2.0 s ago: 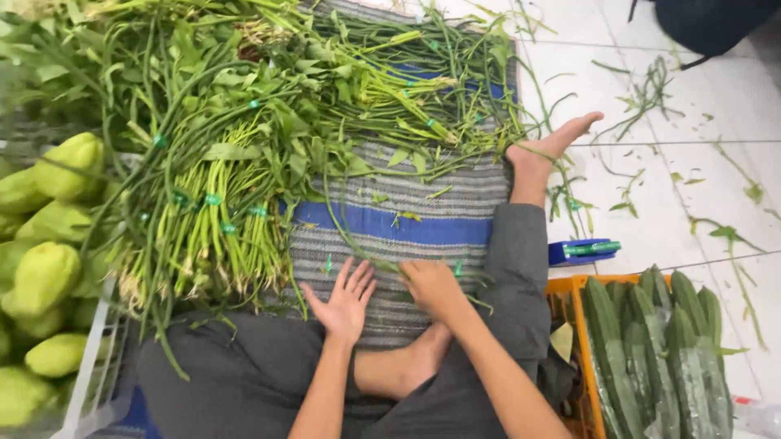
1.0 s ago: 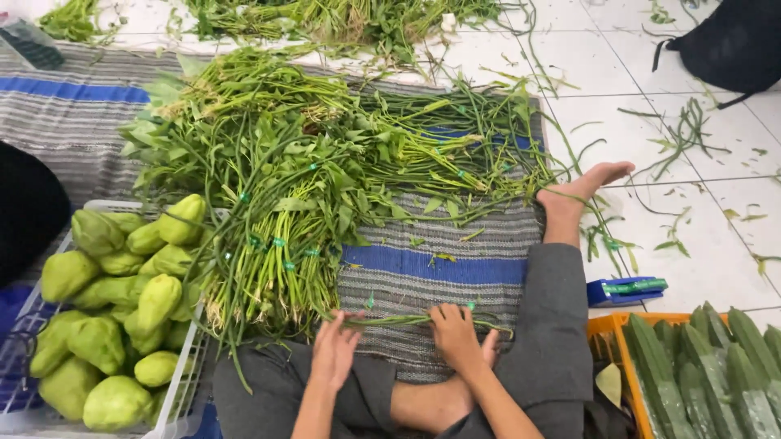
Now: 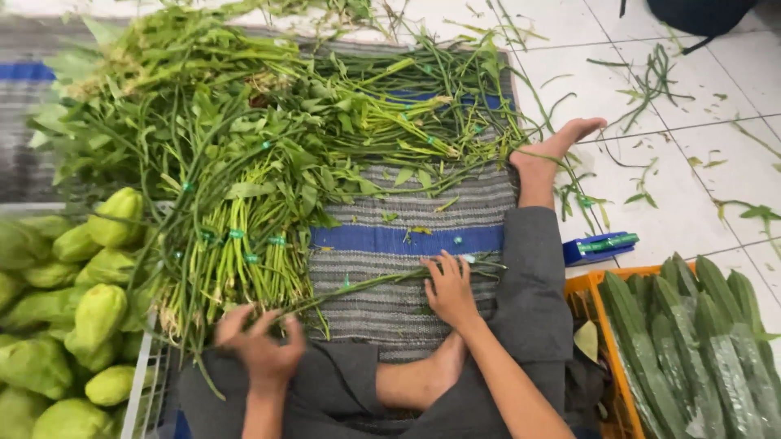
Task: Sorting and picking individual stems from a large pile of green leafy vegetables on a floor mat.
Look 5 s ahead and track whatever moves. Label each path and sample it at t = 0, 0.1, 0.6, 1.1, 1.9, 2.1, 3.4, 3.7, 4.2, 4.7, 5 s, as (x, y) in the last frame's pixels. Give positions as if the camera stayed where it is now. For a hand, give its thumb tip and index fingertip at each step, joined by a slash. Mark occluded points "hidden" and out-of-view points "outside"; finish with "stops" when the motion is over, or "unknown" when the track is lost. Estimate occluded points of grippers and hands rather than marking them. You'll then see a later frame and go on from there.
left hand: (291, 314)/(279, 311) (332, 326)/(334, 310) (344, 332)/(343, 324) (347, 331)/(348, 323) (358, 300)/(352, 297) (343, 287)/(334, 284) (348, 293)/(340, 285) (343, 299)/(335, 283) (376, 305)/(367, 275) (385, 298)/(381, 279) (378, 293)/(379, 287)
right hand: (430, 282)/(426, 258) (429, 280)/(417, 264) (434, 203)/(424, 182) (434, 183)/(427, 174) (407, 284)/(406, 276) (421, 277)/(415, 260) (417, 287)/(423, 271) (421, 290)/(422, 276) (414, 295)/(411, 264) (416, 282)/(410, 278) (415, 285)/(413, 278)

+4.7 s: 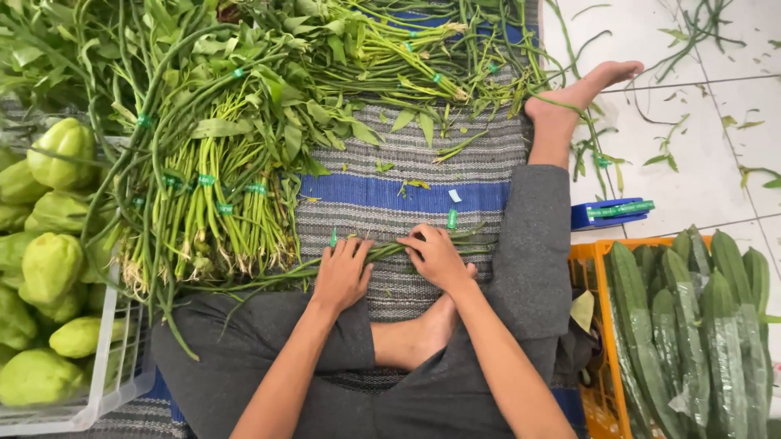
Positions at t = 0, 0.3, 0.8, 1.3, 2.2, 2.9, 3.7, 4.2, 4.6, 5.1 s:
bunch of long green beans: (384, 251) (385, 251) (384, 253) (395, 254) (396, 245) (385, 235) (369, 249) (375, 250) (380, 256) (378, 259)
left hand: (373, 264)/(369, 244) (365, 259)/(367, 252) (368, 264)/(370, 246) (381, 257)/(377, 242) (385, 250)/(381, 245) (402, 234)/(397, 197) (350, 266)/(338, 227) (355, 275)/(354, 250) (358, 272)/(353, 254) (357, 269)/(359, 248)
right hand: (407, 250)/(402, 244) (407, 253)/(405, 244) (405, 258)/(405, 254) (417, 207)/(416, 197) (460, 138)/(463, 132) (446, 270)/(446, 263) (422, 263)/(442, 218) (421, 250)/(417, 217) (419, 253)/(416, 233) (423, 256)/(417, 242)

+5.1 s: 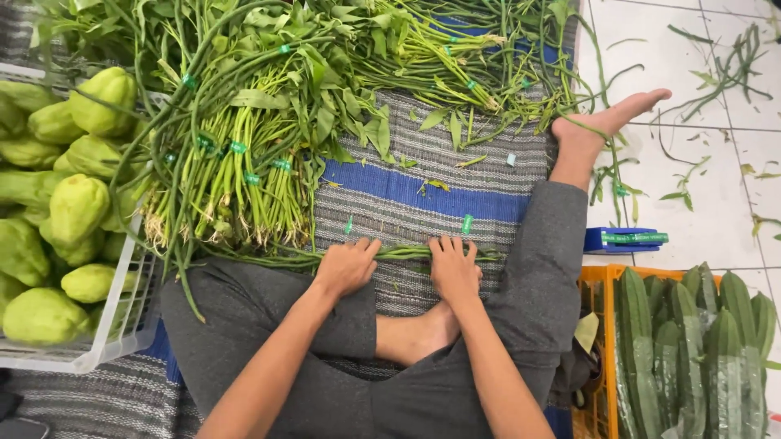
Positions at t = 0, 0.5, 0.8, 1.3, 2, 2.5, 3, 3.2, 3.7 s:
bunch of long green beans: (393, 254) (403, 259) (403, 264) (407, 261) (395, 252) stops
short green bean piece: (486, 138) (486, 138) (486, 138) (486, 138) (486, 138) (471, 123) (481, 160) (481, 171) (513, 144)
left hand: (370, 260)/(375, 241) (398, 276)/(388, 260) (397, 276)/(389, 259) (392, 277)/(386, 256) (392, 269)/(377, 249) (389, 267)/(376, 246) (392, 263)/(379, 246) stops
right hand: (436, 258)/(432, 244) (428, 263)/(429, 253) (425, 271)/(434, 272) (437, 274)/(435, 260) (472, 173)/(473, 162) (469, 106)/(467, 97) (482, 170)/(475, 160) (476, 176)/(472, 169) (508, 146)/(506, 140)

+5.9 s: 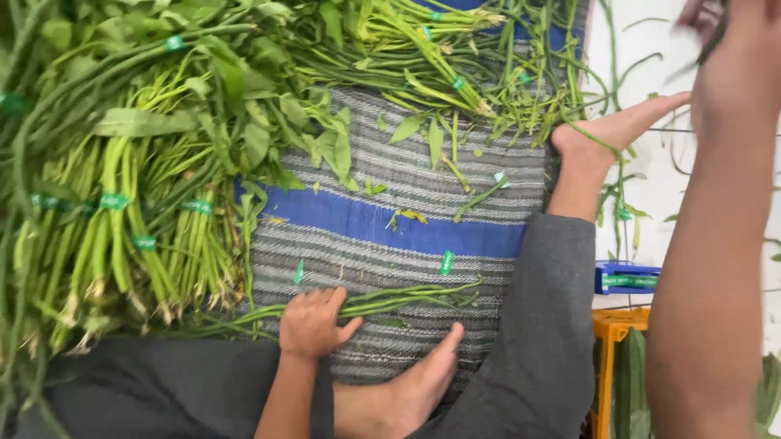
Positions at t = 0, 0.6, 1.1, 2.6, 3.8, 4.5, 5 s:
bunch of long green beans: (360, 304) (364, 312) (375, 310) (334, 311) (341, 293) (337, 304) (334, 308)
left hand: (356, 314)/(339, 293) (362, 326)/(337, 301) (356, 325)/(352, 297) (334, 328)/(311, 296) (334, 312)/(308, 285) (332, 317)/(307, 289) (334, 321)/(309, 298)

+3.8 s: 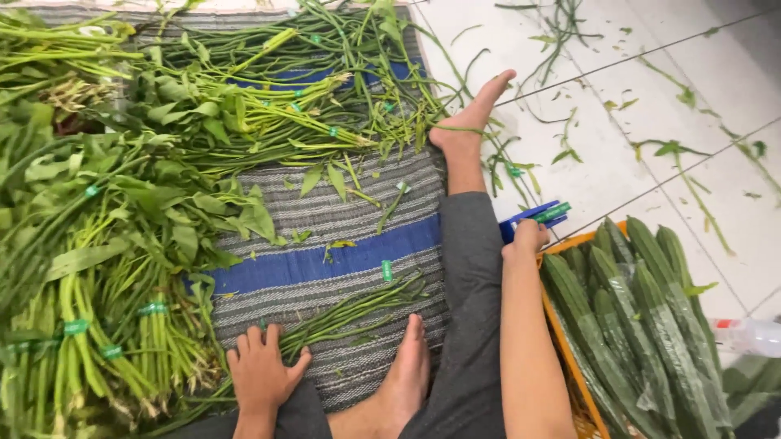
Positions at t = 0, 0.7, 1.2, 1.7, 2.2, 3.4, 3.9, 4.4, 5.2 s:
bunch of long green beans: (305, 333) (304, 343) (302, 347) (302, 345) (303, 350) (307, 349) (300, 352) (303, 340) (325, 354)
strip of green tape: hidden hidden hidden hidden hidden hidden hidden (489, 184) (336, 356)
left hand: (305, 351)/(273, 339) (304, 356)/(272, 341) (307, 358)/(277, 348) (308, 357)/(278, 349) (308, 360)/(278, 350) (308, 360)/(279, 355) (307, 364)/(276, 355) (307, 359)/(281, 332) (320, 366)/(315, 346)
right hand: (527, 228)/(539, 223) (536, 237)/(526, 220) (540, 239)/(532, 222) (534, 238)/(533, 223) (532, 233)/(532, 228) (499, 240)/(498, 238) (489, 241)/(492, 229) (499, 207)/(505, 201) (343, 376)/(336, 346)

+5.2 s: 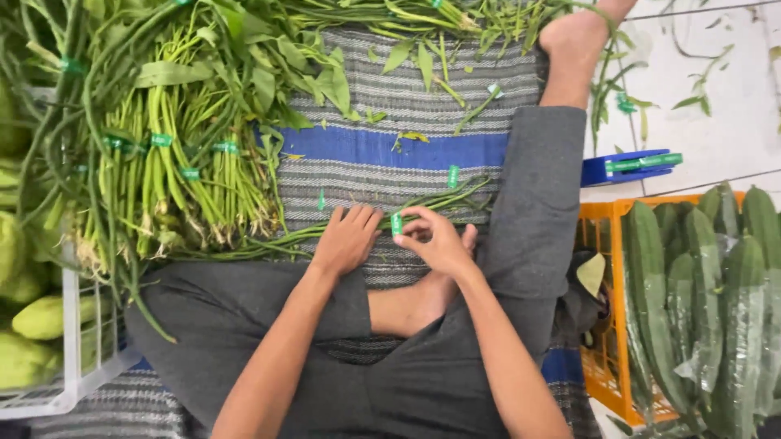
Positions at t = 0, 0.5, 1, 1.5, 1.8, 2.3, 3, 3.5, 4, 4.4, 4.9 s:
strip of green tape: (397, 224) (388, 225) (386, 228) (385, 231) (381, 227) stops
left hand: (377, 229)/(377, 211) (375, 221)/(383, 209) (379, 218)/(380, 216) (375, 223)/(377, 220) (376, 215)/(376, 217) (381, 218)/(379, 218) (375, 222)/(374, 217) (367, 243)/(363, 225) (367, 243)/(370, 226) (379, 246)/(379, 214) (379, 238)/(377, 208)
right hand: (398, 244)/(399, 216) (390, 242)/(387, 214) (390, 244)/(384, 217) (392, 246)/(384, 220) (382, 245)/(383, 220) (383, 241)/(395, 226) (382, 243)/(403, 229) (384, 239)/(402, 227) stops

